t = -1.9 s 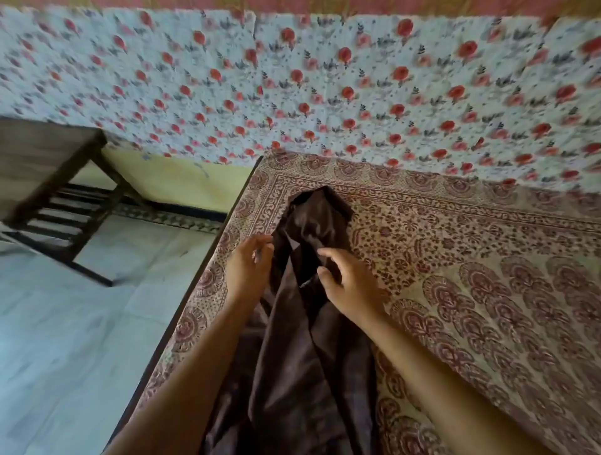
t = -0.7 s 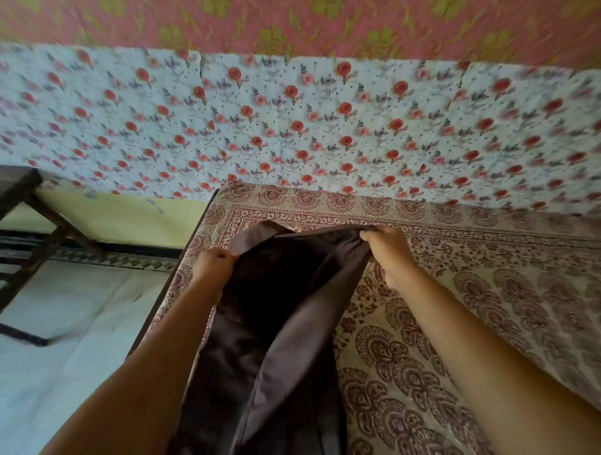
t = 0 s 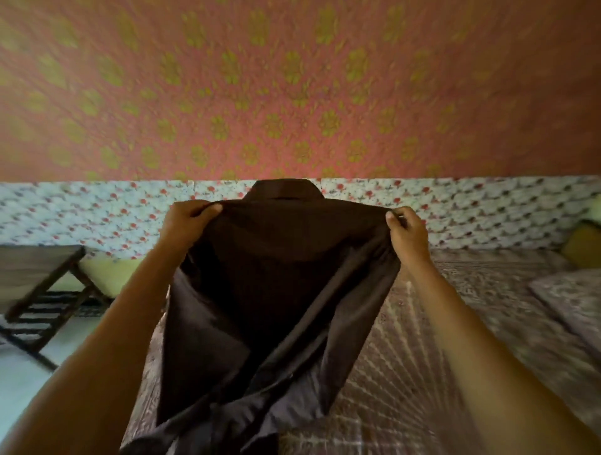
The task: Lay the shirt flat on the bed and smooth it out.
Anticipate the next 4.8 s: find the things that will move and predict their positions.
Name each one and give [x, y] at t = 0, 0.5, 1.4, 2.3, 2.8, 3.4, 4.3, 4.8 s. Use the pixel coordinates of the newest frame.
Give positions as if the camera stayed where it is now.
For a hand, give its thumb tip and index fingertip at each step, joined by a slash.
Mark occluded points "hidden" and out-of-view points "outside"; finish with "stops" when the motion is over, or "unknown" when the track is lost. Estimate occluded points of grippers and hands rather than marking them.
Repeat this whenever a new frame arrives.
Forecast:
dark brown long-sleeved shirt: [268, 328] outside [400, 375] [363, 361] [362, 355] [361, 356] [377, 388] [378, 389]
left hand: [219, 205]/[221, 212] [260, 50]/[259, 84] [321, 287]/[337, 292] [315, 297]/[314, 291] [317, 286]/[316, 289] [305, 291]/[302, 287] outside/[324, 448] outside
right hand: [387, 211]/[386, 218] outside [450, 302]/[433, 302] [403, 313]/[402, 300] [404, 295]/[407, 296] [412, 300]/[418, 299] outside outside

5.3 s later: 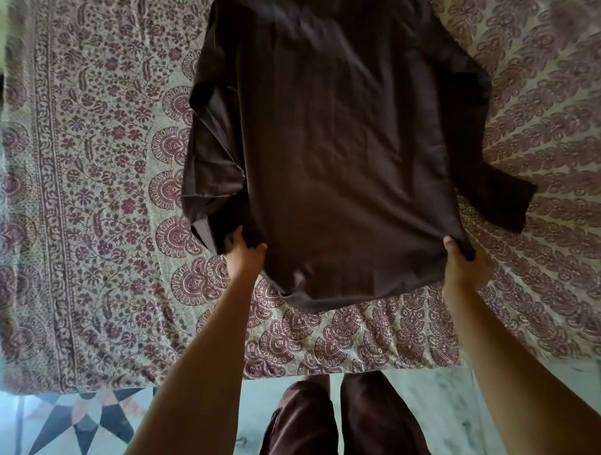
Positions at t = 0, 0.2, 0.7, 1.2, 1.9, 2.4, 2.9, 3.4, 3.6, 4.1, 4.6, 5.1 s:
dark brown long-sleeved shirt: [343, 141] [341, 145] [345, 141] [343, 144] [338, 145] [336, 150] [333, 147] [341, 144] [340, 141] [343, 142] [338, 144] [330, 138]
left hand: [263, 246]/[240, 227] [262, 242]/[239, 225] [250, 235]/[245, 229] [244, 250]/[234, 241] [272, 240]/[255, 225] [239, 246]/[236, 250] [230, 300]/[228, 304] [219, 211]/[192, 209] [218, 217]/[220, 204] [188, 208]/[189, 199] [225, 227]/[208, 234] [231, 243]/[224, 241]
right hand: [447, 234]/[456, 249] [436, 247]/[447, 252] [474, 246]/[483, 255] [311, 266]/[321, 249] [343, 260]/[336, 262] [313, 312]/[308, 292] [309, 320]/[304, 315] [268, 248]/[262, 249] [259, 211]/[252, 207] [229, 185]/[239, 187] [224, 170]/[221, 171] [217, 103]/[221, 90]

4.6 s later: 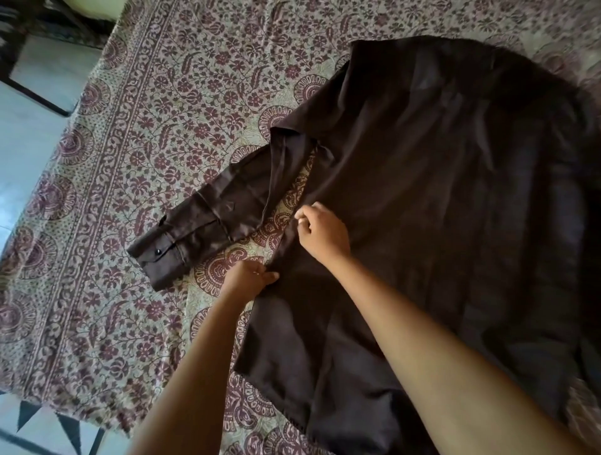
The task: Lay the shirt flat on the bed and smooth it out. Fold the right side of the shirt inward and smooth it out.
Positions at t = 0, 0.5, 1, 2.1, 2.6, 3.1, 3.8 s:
dark brown long-sleeved shirt: [441, 239] [432, 226] [428, 227] [418, 265] [424, 275] [423, 274] [440, 272]
left hand: [276, 278]/[256, 284] [276, 301]/[268, 293] [262, 334]/[251, 324] [325, 406]/[318, 353] [277, 405]/[249, 394] [279, 396]/[248, 394] [385, 402]/[381, 371]
right hand: [303, 219]/[298, 218] [320, 141]/[329, 128] [300, 211]/[297, 189] [536, 452]/[535, 444] outside outside outside

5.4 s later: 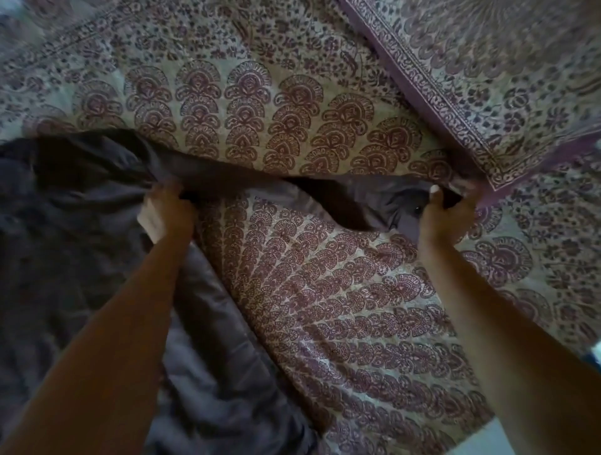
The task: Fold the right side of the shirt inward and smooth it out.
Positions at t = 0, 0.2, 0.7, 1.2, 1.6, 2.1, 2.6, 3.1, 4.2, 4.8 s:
dark brown long-sleeved shirt: [80, 281] [80, 271] [104, 252] [122, 251] [71, 310] [76, 281] [143, 242] [202, 224] [65, 366] [87, 359]
left hand: [175, 200]/[173, 186] [179, 223]/[179, 209] [216, 181]/[204, 162] [241, 186]/[222, 165] [145, 195]/[131, 177] [170, 172]/[158, 150] [273, 171]/[265, 148] [289, 175]/[278, 150] [136, 243]/[139, 241] [140, 309]/[142, 289]
right hand: [438, 184]/[457, 183] [470, 181]/[499, 181] [438, 193]/[472, 206] [443, 187]/[463, 187] [219, 190]/[220, 166] [213, 174]/[229, 145] [332, 177]/[346, 155] [411, 177]/[430, 162] [233, 245]/[238, 245] [203, 265]/[224, 267]

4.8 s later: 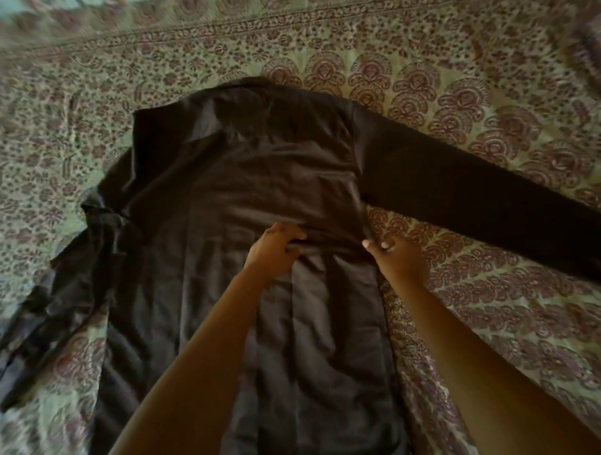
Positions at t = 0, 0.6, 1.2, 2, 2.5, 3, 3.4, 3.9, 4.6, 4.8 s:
dark brown long-sleeved shirt: [244, 267] [233, 292] [233, 292] [275, 256] [228, 244] [197, 245] [194, 231] [207, 229] [303, 280] [305, 281]
left hand: [297, 249]/[303, 234] [141, 389]/[149, 361] outside [8, 334]/[2, 324] outside outside outside outside [85, 216]/[81, 191] [86, 215]/[81, 192]
right hand: [367, 239]/[380, 250] [252, 367]/[260, 331] outside [90, 284]/[106, 262] [29, 288]/[25, 285] outside/[0, 274] outside/[4, 229] outside/[9, 217] [140, 254]/[144, 224] [142, 268]/[156, 254]

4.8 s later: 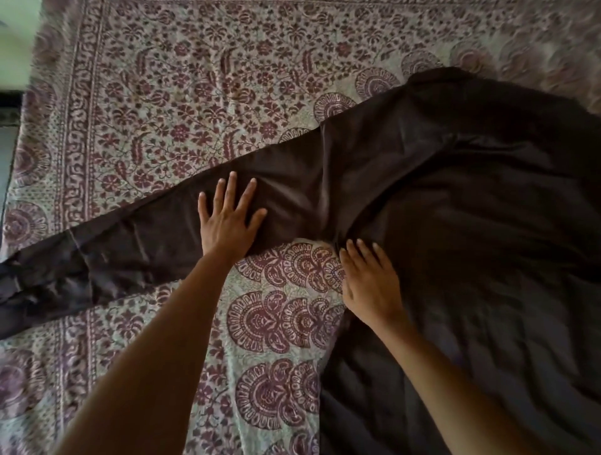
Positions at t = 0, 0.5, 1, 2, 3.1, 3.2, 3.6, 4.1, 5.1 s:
dark brown long-sleeved shirt: [470, 291] [442, 273] [427, 259] [423, 265] [303, 257] [292, 261] [265, 274] [341, 264] [341, 264]
left hand: [263, 209]/[252, 179] [285, 134]/[275, 126] [283, 116]/[281, 106] [219, 214]/[197, 188] [61, 254]/[44, 231] [31, 259]/[11, 241] outside [158, 234]/[144, 207] [312, 237]/[308, 234]
right hand: [346, 278]/[346, 260] [339, 146]/[336, 122] [334, 110]/[337, 86] [309, 216]/[321, 184] [205, 245]/[219, 207] [179, 271]/[188, 227] [146, 268]/[142, 240] [212, 249]/[225, 215] [440, 282]/[441, 257]

